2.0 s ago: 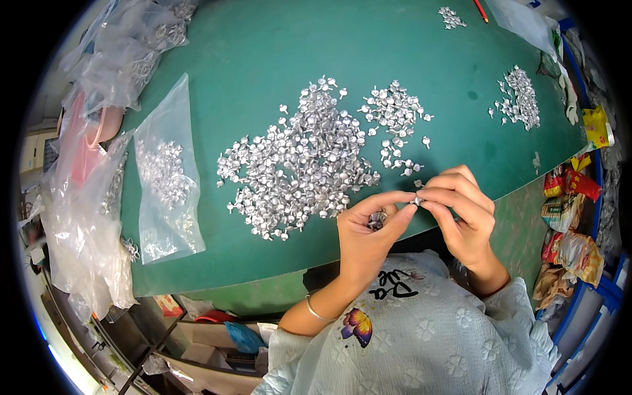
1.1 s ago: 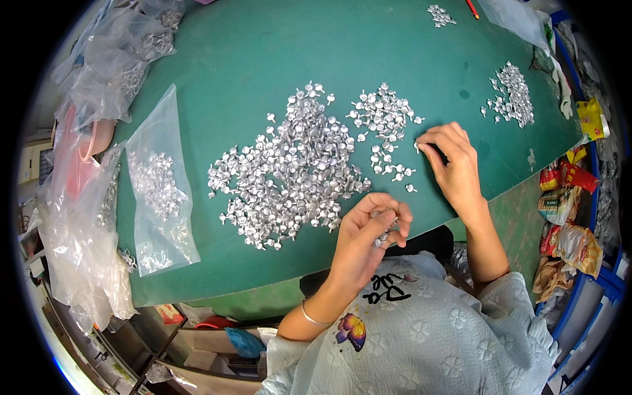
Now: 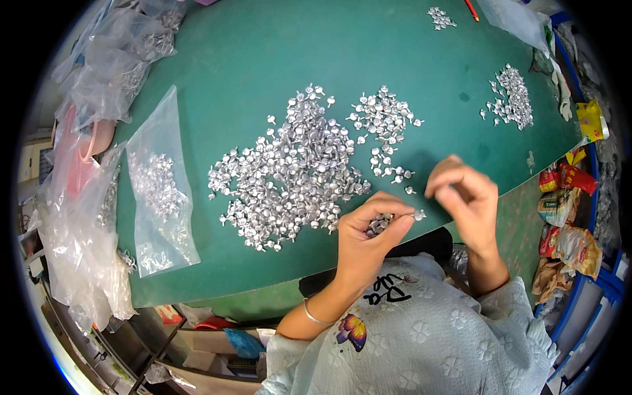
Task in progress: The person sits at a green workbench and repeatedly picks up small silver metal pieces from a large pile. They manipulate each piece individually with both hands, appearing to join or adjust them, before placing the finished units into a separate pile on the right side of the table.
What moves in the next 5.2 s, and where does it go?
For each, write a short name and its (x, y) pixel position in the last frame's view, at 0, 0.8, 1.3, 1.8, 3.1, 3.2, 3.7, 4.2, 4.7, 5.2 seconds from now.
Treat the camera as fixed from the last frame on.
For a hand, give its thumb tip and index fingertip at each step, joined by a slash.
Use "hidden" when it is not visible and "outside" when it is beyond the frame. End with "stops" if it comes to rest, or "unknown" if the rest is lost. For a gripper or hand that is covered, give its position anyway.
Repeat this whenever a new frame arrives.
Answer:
handful of small silver metal pieces: (379, 224) (379, 228) (379, 231) (379, 230) (368, 221) (371, 223) (367, 228) (367, 233) (369, 235) (373, 239)
small pile of silver metal pieces: (383, 116) (383, 116) (383, 116) (380, 131) (390, 150) stops
small silver metal piece: hidden hidden hidden hidden (403, 186) (403, 198) (407, 204) (410, 210) (413, 213) (419, 221)
left hand: (409, 220)/(410, 209) (413, 224)/(414, 211) (382, 203)/(394, 206) (379, 199)/(396, 190) (400, 209)/(393, 183) (403, 210)/(401, 190) (399, 213)/(397, 198) (404, 218)/(399, 206) (408, 221)/(404, 209) (414, 233)/(406, 219)
right hand: (432, 192)/(433, 186) (420, 225)/(426, 208) (418, 130)/(420, 110) (383, 142)/(376, 119) (412, 184)/(409, 182) (410, 196)/(409, 191) (413, 213)/(413, 201) (416, 215)/(416, 206) (419, 219)/(420, 210) (424, 219)/(423, 214)

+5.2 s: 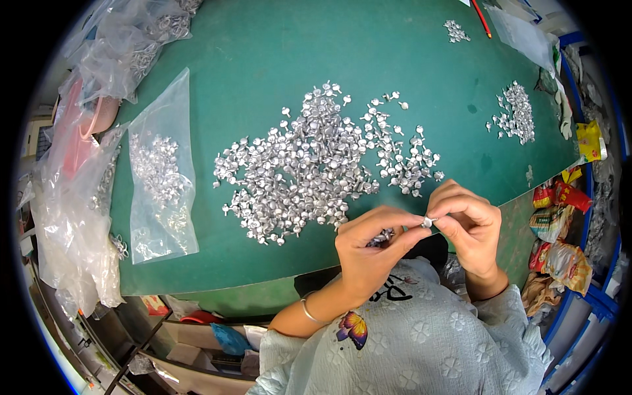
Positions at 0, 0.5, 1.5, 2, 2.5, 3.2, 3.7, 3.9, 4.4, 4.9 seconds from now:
handful of small silver metal pieces: (381, 238) (382, 239) (390, 231) (394, 219) (393, 223) (385, 229) (387, 221) (387, 218) (391, 228) (392, 230)
small silver metal piece: (436, 157) (436, 157) (437, 158) (433, 205) (435, 214) hidden hidden hidden hidden hidden
small silver metal piece: hidden hidden hidden hidden hidden hidden (423, 202) (421, 204) (426, 210) (431, 213)
left hand: (421, 234)/(415, 219) (422, 235)/(417, 221) (402, 211)/(404, 214) (425, 216)/(427, 199) (425, 216)/(428, 206) (393, 197)/(407, 193) (412, 203)/(421, 202) (413, 210)/(416, 203) (419, 219)/(421, 207) (423, 220)/(425, 206)
right hand: (432, 220)/(432, 216) (434, 223)/(432, 217) (444, 162)/(444, 153) (434, 210)/(440, 200) (435, 218)/(444, 211) (446, 181)/(450, 161) (430, 206)/(432, 200) (428, 209)/(431, 199) (429, 214)/(434, 204) (435, 214)/(438, 208)

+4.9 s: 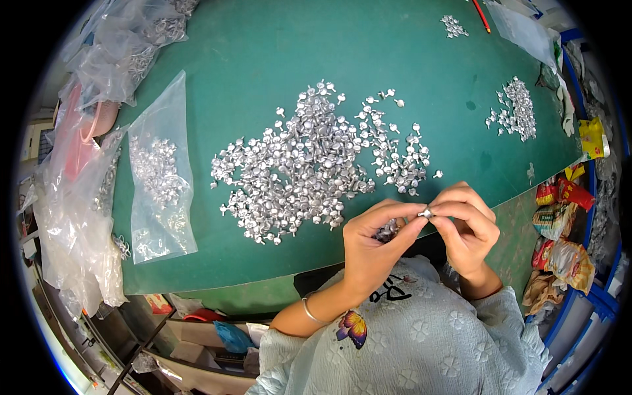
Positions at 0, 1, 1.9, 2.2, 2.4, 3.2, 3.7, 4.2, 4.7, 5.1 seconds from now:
small silver metal piece: (438, 174) (432, 190) (428, 217) (426, 220) (410, 225) hidden hidden hidden hidden hidden
small silver metal piece: hidden hidden (427, 162) (427, 162) (427, 162) (422, 216) (424, 221) (426, 224) (496, 120) hidden
left hand: (419, 220)/(420, 205) (409, 213)/(409, 199) (420, 223)/(422, 214) (419, 221)/(417, 224) (404, 214)/(409, 221) (415, 220)/(420, 211) (417, 229)/(419, 214) (419, 231)/(422, 216) (385, 205)/(403, 209) (386, 198)/(404, 198)
right hand: (431, 213)/(434, 207) (438, 195)/(442, 187) (431, 221)/(438, 212) (431, 205)/(433, 207) (432, 168)/(439, 161) (425, 217)/(430, 207) (427, 226)/(434, 218) unknown

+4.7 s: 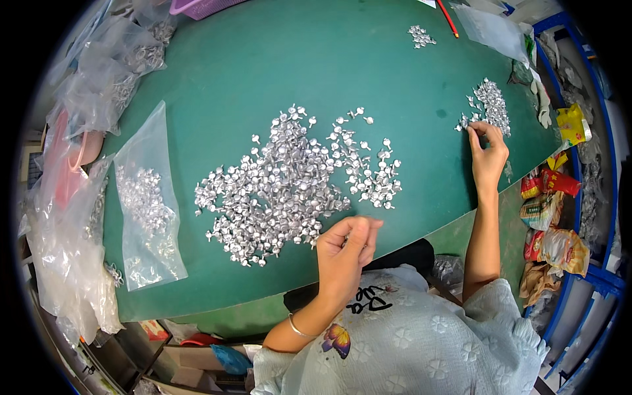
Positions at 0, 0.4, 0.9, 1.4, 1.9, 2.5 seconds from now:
handful of small silver metal pieces: (365, 245) (363, 245) (349, 234) (353, 242) (355, 245) (347, 238)
small silver metal piece: hidden hidden (395, 169) (389, 221) (392, 226) (461, 130)
left hand: (360, 221)/(378, 223) (361, 214)/(378, 212) (373, 221)/(375, 208) (383, 230)/(384, 217) (386, 233)/(385, 220) (366, 220)/(376, 218)
right hand: (472, 131)/(475, 128) (405, 147)/(403, 136) (401, 175)/(405, 174) (393, 225)/(394, 214) (395, 230)/(398, 219) (467, 140)/(470, 138)

